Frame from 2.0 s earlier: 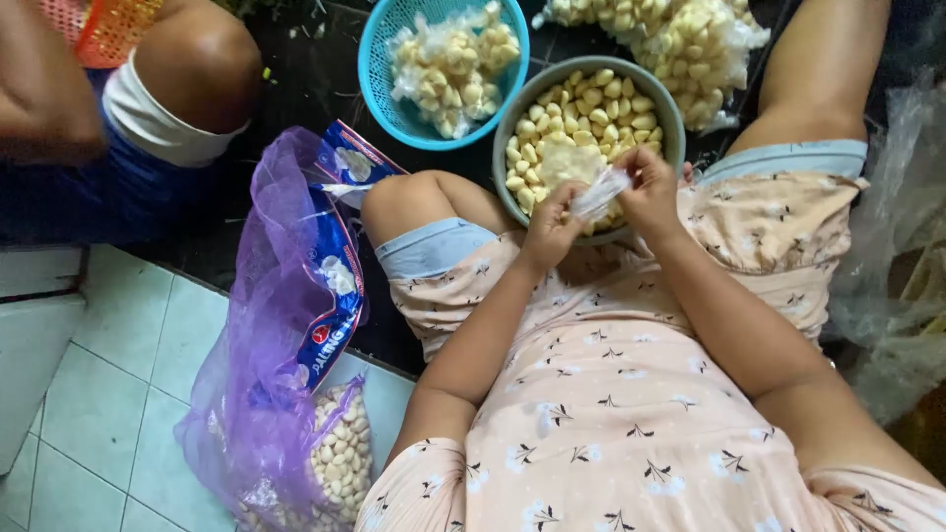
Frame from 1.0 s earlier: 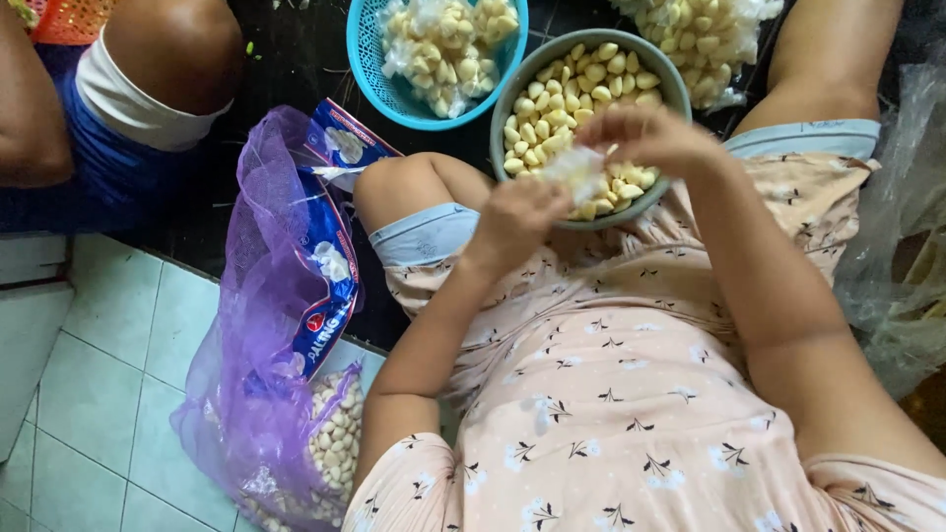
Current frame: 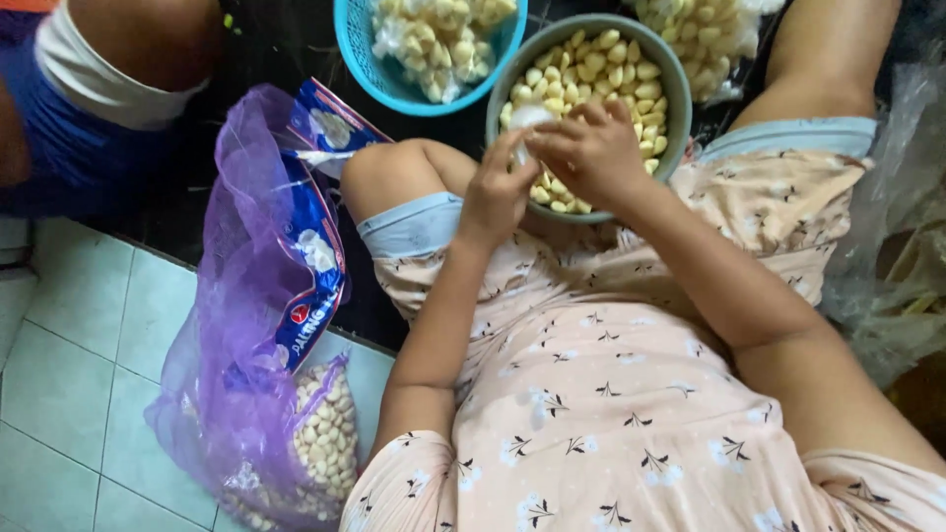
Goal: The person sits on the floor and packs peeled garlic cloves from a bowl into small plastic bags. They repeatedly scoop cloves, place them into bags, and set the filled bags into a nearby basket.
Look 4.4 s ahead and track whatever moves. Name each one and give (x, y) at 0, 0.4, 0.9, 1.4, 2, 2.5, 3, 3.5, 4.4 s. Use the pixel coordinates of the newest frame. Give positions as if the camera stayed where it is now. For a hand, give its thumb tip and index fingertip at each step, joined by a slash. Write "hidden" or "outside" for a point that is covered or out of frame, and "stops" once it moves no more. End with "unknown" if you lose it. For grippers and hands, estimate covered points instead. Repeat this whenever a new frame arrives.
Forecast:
small clear plastic bag: (529, 124) (532, 76) (537, 101) (522, 90) (524, 86) (516, 86) (519, 87) (585, 124) (585, 135)
handful of peeled garlic cloves: hidden hidden hidden hidden hidden hidden (579, 145) (653, 101) (597, 130)
left hand: (535, 166)/(534, 163) (537, 112)/(539, 105) (520, 126)/(529, 121) (522, 117)/(524, 125) (518, 113)/(523, 123) (510, 111)/(516, 121) (521, 117)/(522, 123) (576, 157)/(579, 153) (584, 175)/(587, 165)
right hand: (530, 151)/(524, 133) (535, 184)/(547, 112) (531, 163)/(562, 113) (535, 176)/(559, 127) (536, 179)/(554, 135) (545, 166)/(565, 151) (554, 138)/(568, 145) (666, 57)/(656, 70) (668, 49)/(627, 77)

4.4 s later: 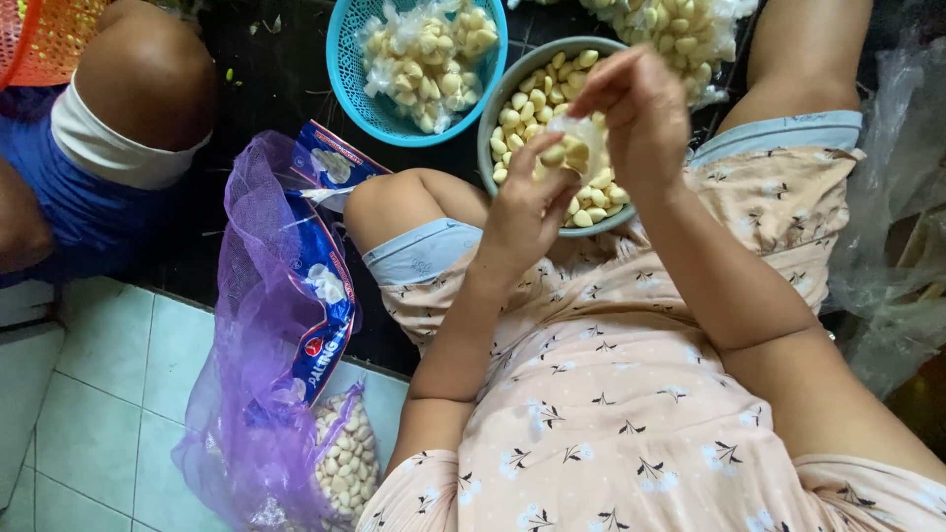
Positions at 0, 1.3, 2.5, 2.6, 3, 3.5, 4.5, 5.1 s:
small clear plastic bag: (571, 149) (533, 158) (559, 148) (549, 145) (551, 138) (577, 155) (573, 131) (572, 139)
handful of peeled garlic cloves: hidden hidden (598, 140) (598, 137) (617, 122) (616, 101) (591, 103) (608, 147)
left hand: (574, 188)/(576, 178) (525, 201)/(530, 198) (537, 163)/(550, 164) (542, 167)/(553, 159) (533, 164)/(543, 156) (583, 175)/(582, 173) (576, 163)/(573, 163) (579, 182)/(587, 180)
right hand: (639, 63)/(603, 92) (527, 209)/(551, 167) (595, 100)/(575, 107) (596, 97)/(577, 100) (617, 84)/(601, 92) (624, 60)/(597, 72) (589, 82)/(573, 85) (584, 147)/(582, 156)

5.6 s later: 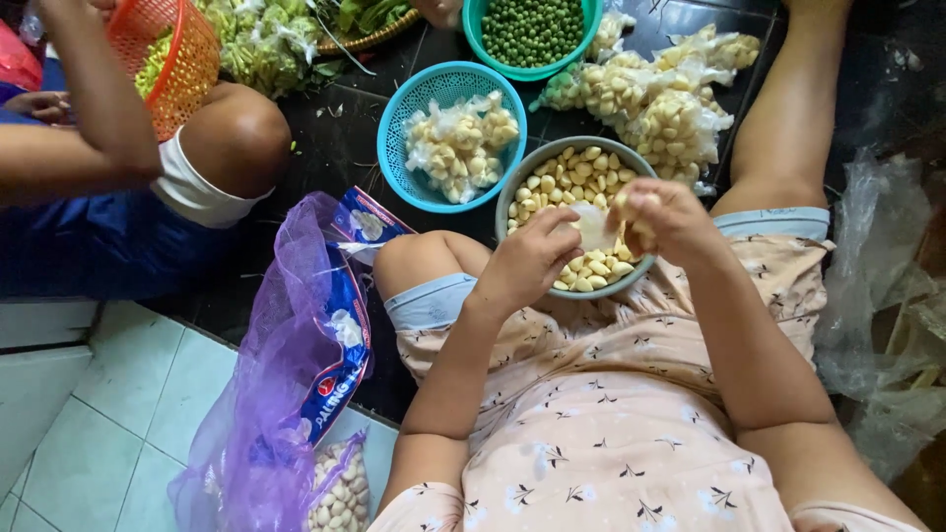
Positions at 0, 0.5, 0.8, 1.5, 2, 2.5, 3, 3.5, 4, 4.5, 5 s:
small clear plastic bag: (590, 228) (589, 220) (586, 214) (584, 216) (584, 209) (583, 214) (549, 198) (551, 200) (562, 218) (559, 233) (600, 309)
handful of peeled garlic cloves: (633, 219) (610, 197) (615, 194) (599, 181) (598, 224) hidden hidden hidden hidden hidden hidden
left hand: (578, 251)/(578, 249) (590, 239)/(587, 233) (587, 239)/(583, 234) (593, 243)/(591, 237) (589, 242)/(589, 241) (589, 250)/(587, 250) (555, 219)/(556, 218) (556, 225)/(552, 221) (572, 248)/(567, 245) (572, 261)/(560, 262) (611, 331)/(610, 333)
right hand: (626, 196)/(613, 209) (583, 201)/(589, 185) (578, 202)/(593, 189) (585, 162)/(582, 171) (614, 154)/(576, 166) (636, 114)/(601, 129) (629, 194)/(623, 170) (634, 205)/(629, 190) (610, 197)/(628, 173) (572, 254)/(585, 247) (610, 310)/(603, 300)

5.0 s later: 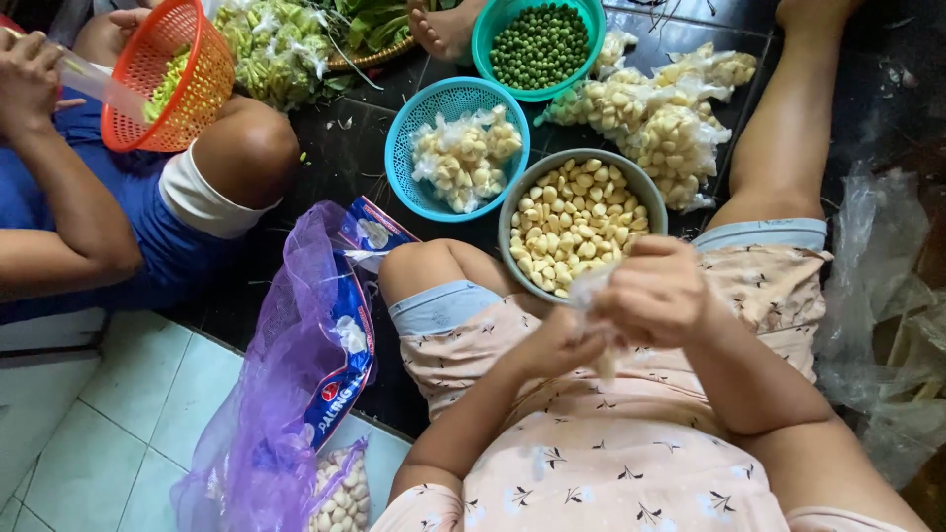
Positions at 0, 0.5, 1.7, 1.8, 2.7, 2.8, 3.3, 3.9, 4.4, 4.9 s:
small clear plastic bag: (597, 313) hidden (580, 300) (583, 303) (562, 294) (565, 294) (553, 293) (558, 297) (496, 210) (457, 173)
left hand: (608, 336)/(608, 338) (601, 333)/(586, 331) (568, 300)/(562, 298) (572, 299)/(566, 300) (540, 297)/(552, 292) (541, 296)/(554, 292) (537, 286)/(533, 272) (557, 289)/(559, 293) (464, 222)/(473, 225) (473, 191)/(462, 182)
right hand: (606, 312)/(600, 304) (569, 342)/(573, 303) (580, 305)/(584, 302) (587, 305)/(588, 301) (551, 300)/(547, 280) (549, 297)/(544, 280) (549, 294)/(551, 268) (559, 275)/(547, 272) (678, 248)/(699, 221) (851, 267)/(848, 258)

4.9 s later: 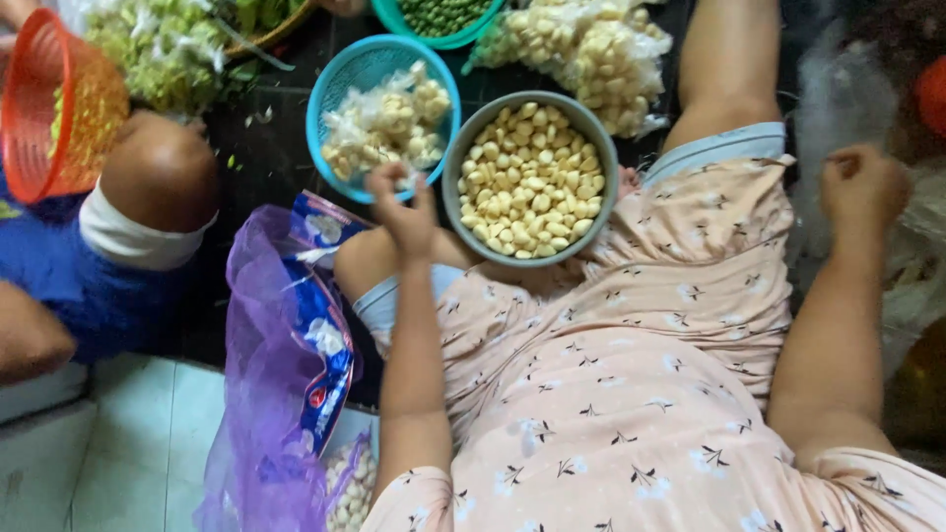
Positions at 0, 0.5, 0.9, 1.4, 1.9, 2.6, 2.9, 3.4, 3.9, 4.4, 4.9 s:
small clear plastic bag: (393, 160) (347, 162) stops
small clear plastic bag: hidden (565, 194) (551, 161) (505, 163) (529, 157) (543, 192) (529, 187) (540, 213) (515, 221) (527, 227) (512, 210)
left hand: (417, 174)/(403, 167) (494, 240)/(484, 183) (514, 236)/(504, 233) (540, 237)/(535, 228) (513, 223)/(515, 222) (545, 235)/(538, 229) (537, 232)/(525, 231) (554, 242)/(548, 229) (518, 221)/(511, 218) (534, 252)/(537, 246) (507, 233)/(513, 227)
right hand: (833, 165)/(829, 156) (590, 177)/(593, 190) (570, 147)/(577, 154) (535, 234)/(527, 217) (538, 236)/(529, 210) (542, 202)/(543, 180) (539, 204)/(542, 189) (550, 203)/(553, 196) (527, 223)/(529, 223) (543, 199)/(532, 184) (528, 157)/(546, 117)

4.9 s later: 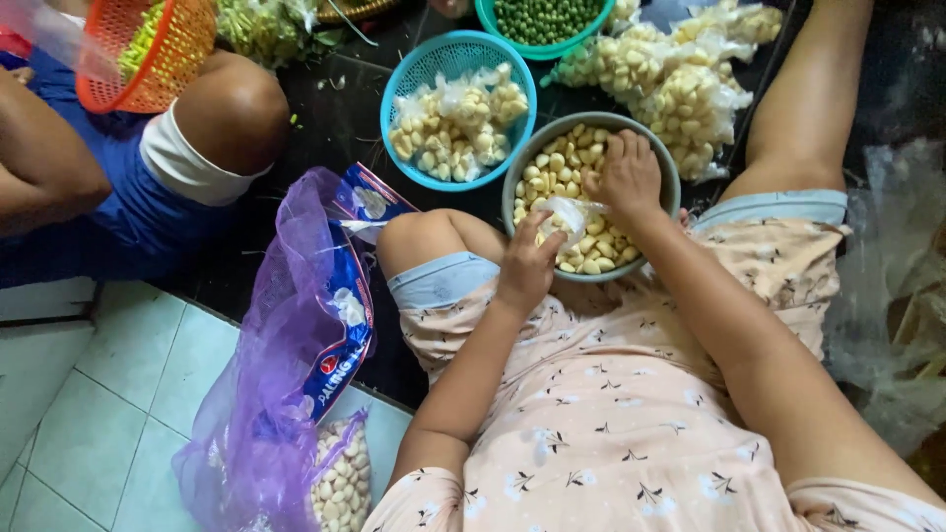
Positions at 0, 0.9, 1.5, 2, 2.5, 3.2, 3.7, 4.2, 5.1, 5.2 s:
small clear plastic bag: (566, 217) (557, 211) (555, 216) (573, 202) (570, 210) (567, 215) (554, 204) (544, 195) stops
handful of peeled garlic cloves: hidden hidden (612, 156) (622, 183) (599, 173) (591, 190) hidden hidden hidden hidden
left hand: (555, 238)/(563, 233) (552, 236)/(555, 228) (552, 236)/(551, 228) (568, 224)/(568, 213) (578, 227)/(578, 220) (581, 232)/(582, 231) (566, 225)/(565, 224) (553, 211)/(554, 210) stops
right hand: (583, 174)/(612, 139) (583, 186)/(607, 159) (591, 161)/(602, 144) (622, 150)/(610, 156) (606, 151)/(605, 153) (597, 161)/(580, 173) (596, 169)/(611, 148) (574, 190)/(605, 162) (570, 196)/(591, 163) (568, 197)/(589, 165)

